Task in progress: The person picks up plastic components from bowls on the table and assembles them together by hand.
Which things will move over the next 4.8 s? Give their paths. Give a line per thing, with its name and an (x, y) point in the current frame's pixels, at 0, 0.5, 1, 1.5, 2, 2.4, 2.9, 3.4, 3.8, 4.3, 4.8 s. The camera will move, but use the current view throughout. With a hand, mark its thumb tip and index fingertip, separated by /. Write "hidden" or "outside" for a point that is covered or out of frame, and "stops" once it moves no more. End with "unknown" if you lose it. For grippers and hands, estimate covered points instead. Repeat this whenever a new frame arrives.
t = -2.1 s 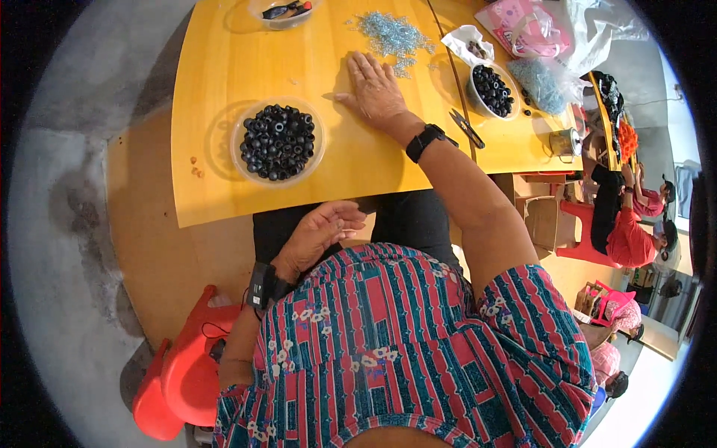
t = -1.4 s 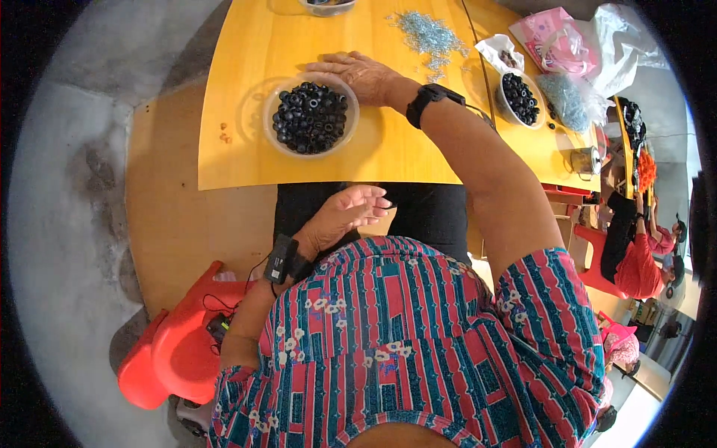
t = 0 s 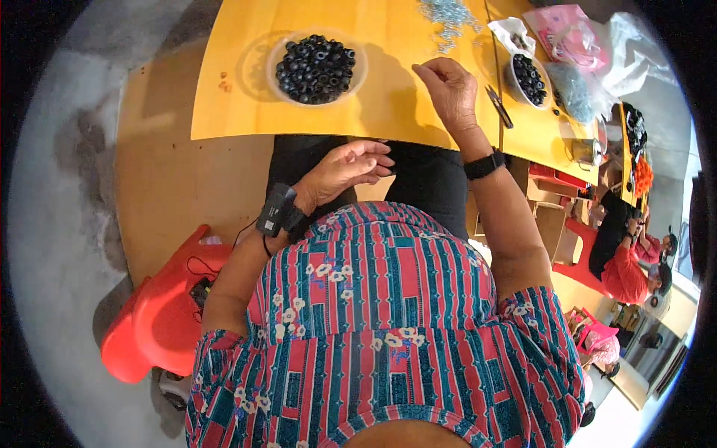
black plastic ring housing: hidden hidden (367, 54) (380, 124) (367, 150) (376, 153) (392, 161) (385, 159) (381, 158) (372, 155) (368, 147)
left hand: (374, 159)/(386, 151) (377, 160)/(391, 155) (377, 162)/(391, 153) (354, 136)/(372, 137) (356, 146)/(369, 150) (368, 154)/(381, 152) (384, 163)/(396, 161) (377, 163)/(391, 160) (374, 159)/(386, 157) (364, 155)/(376, 153) (357, 147)/(370, 145)
right hand: (419, 71)/(422, 71) (363, 68)/(360, 51) (370, 59)/(370, 46) (381, 133)/(381, 124) (370, 156)/(370, 143) (373, 103)/(369, 92) (352, 85)/(343, 84) (349, 86)/(339, 88) (344, 87)/(335, 90) (353, 66)/(350, 60) (408, 131)/(406, 126)

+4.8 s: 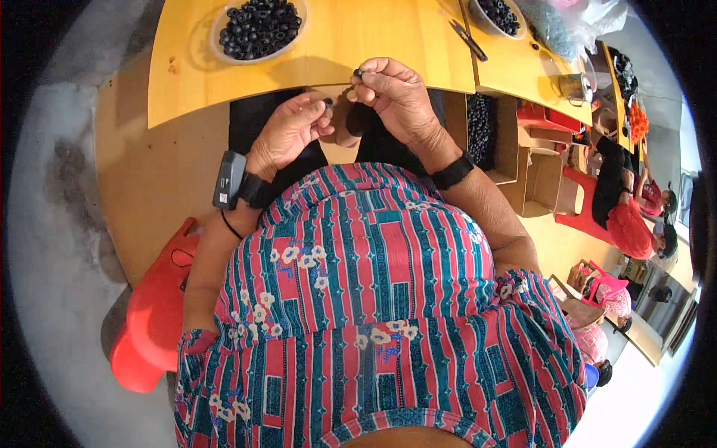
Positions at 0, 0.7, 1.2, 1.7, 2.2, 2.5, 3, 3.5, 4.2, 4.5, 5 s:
black plastic ring housing: (328, 102) (317, 103) (317, 106) (314, 112) (323, 95) (319, 102) (318, 99) (321, 95) (327, 102) (330, 104) (334, 108)
left hand: (316, 103)/(332, 100) (309, 107)/(324, 102) (309, 107)/(324, 106) (306, 113)/(322, 112) (313, 94)/(331, 95) (310, 104)/(326, 101) (308, 101)/(325, 97) (311, 100)/(326, 93) (326, 111)/(331, 97) (330, 113)/(334, 99) (334, 118)/(339, 105)
right hand: (369, 76)/(366, 70) (378, 59)/(368, 65) (454, 18)/(453, 18) (436, 17)/(442, 21) (429, 22)/(442, 19) (402, 42)/(409, 40) (392, 48)/(401, 44) (349, 85)/(350, 85) (335, 107)/(339, 123) (338, 105)/(345, 122) (342, 106)/(342, 120)

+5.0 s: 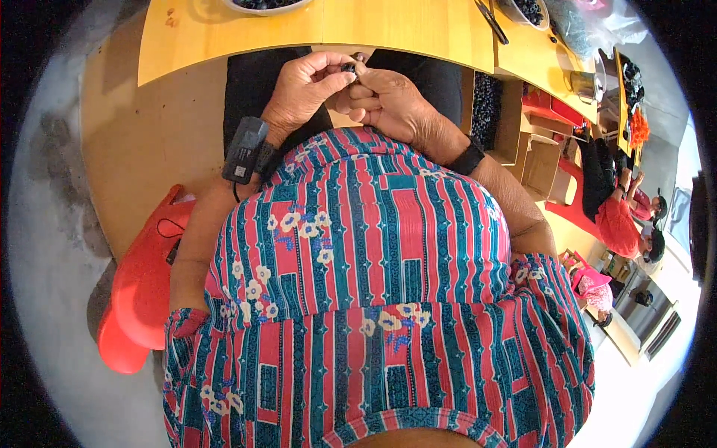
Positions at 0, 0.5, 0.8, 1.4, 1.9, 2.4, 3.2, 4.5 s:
black plastic ring housing: (348, 68) (348, 68) (349, 70) (346, 66) (339, 57) (336, 58) (334, 57) (344, 67)
small black plastic plunger: hidden hidden hidden hidden hidden hidden (370, 63) (357, 68)
tiny metal spring: (355, 68) hidden hidden hidden (344, 57) (341, 60) (339, 57) hidden
left hand: (348, 78)/(354, 66) (348, 77)/(352, 65) (349, 79)/(353, 66) (342, 75)/(348, 63) (335, 67)/(342, 56) (333, 65)/(341, 54) (330, 64)/(339, 56) (346, 78)/(351, 63)
right hand: (359, 67)/(357, 81) (361, 64)/(359, 88) (364, 62)/(362, 87) (361, 64)/(356, 81) (383, 56)/(366, 57) (378, 61)/(364, 68) (376, 63)/(366, 60) (365, 69)/(360, 65)

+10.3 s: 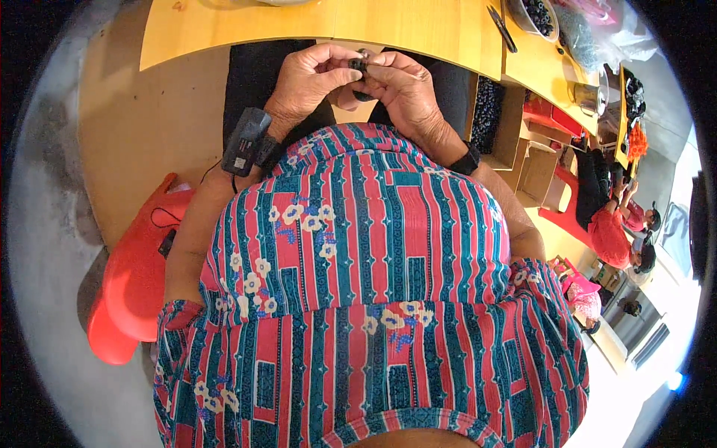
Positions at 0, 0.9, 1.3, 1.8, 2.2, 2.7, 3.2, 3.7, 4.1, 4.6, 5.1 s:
right hand: (373, 66)/(371, 65) (368, 68)/(369, 66) (370, 67)/(367, 67) (371, 67)/(369, 69) (369, 67)/(370, 67) (375, 68)/(367, 75) (377, 69)/(364, 80) (378, 69)/(363, 82) (376, 67)/(359, 78) (380, 72)/(362, 69) (360, 83)/(351, 71)

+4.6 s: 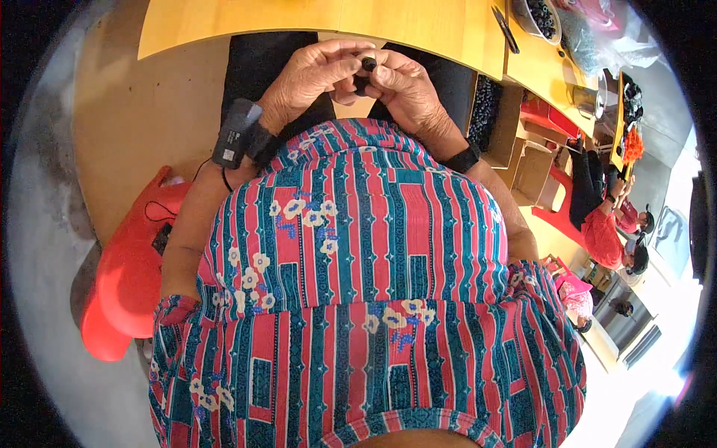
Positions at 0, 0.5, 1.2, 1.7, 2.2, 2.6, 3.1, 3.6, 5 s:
left hand: (358, 69)/(368, 53) (350, 63)/(367, 52) (347, 59)/(363, 44) (345, 57)/(360, 42) (348, 60)/(366, 43) (345, 63)/(362, 52) (349, 64)/(358, 54) (349, 69)/(360, 42) (349, 59)/(357, 47)
right hand: (382, 67)/(363, 64) (361, 77)/(351, 65) (359, 72)/(354, 66) (360, 66)/(349, 60) (358, 76)/(353, 65) (366, 68)/(367, 64) (369, 65)/(366, 65) (369, 72)/(347, 58) (376, 61)/(356, 57)

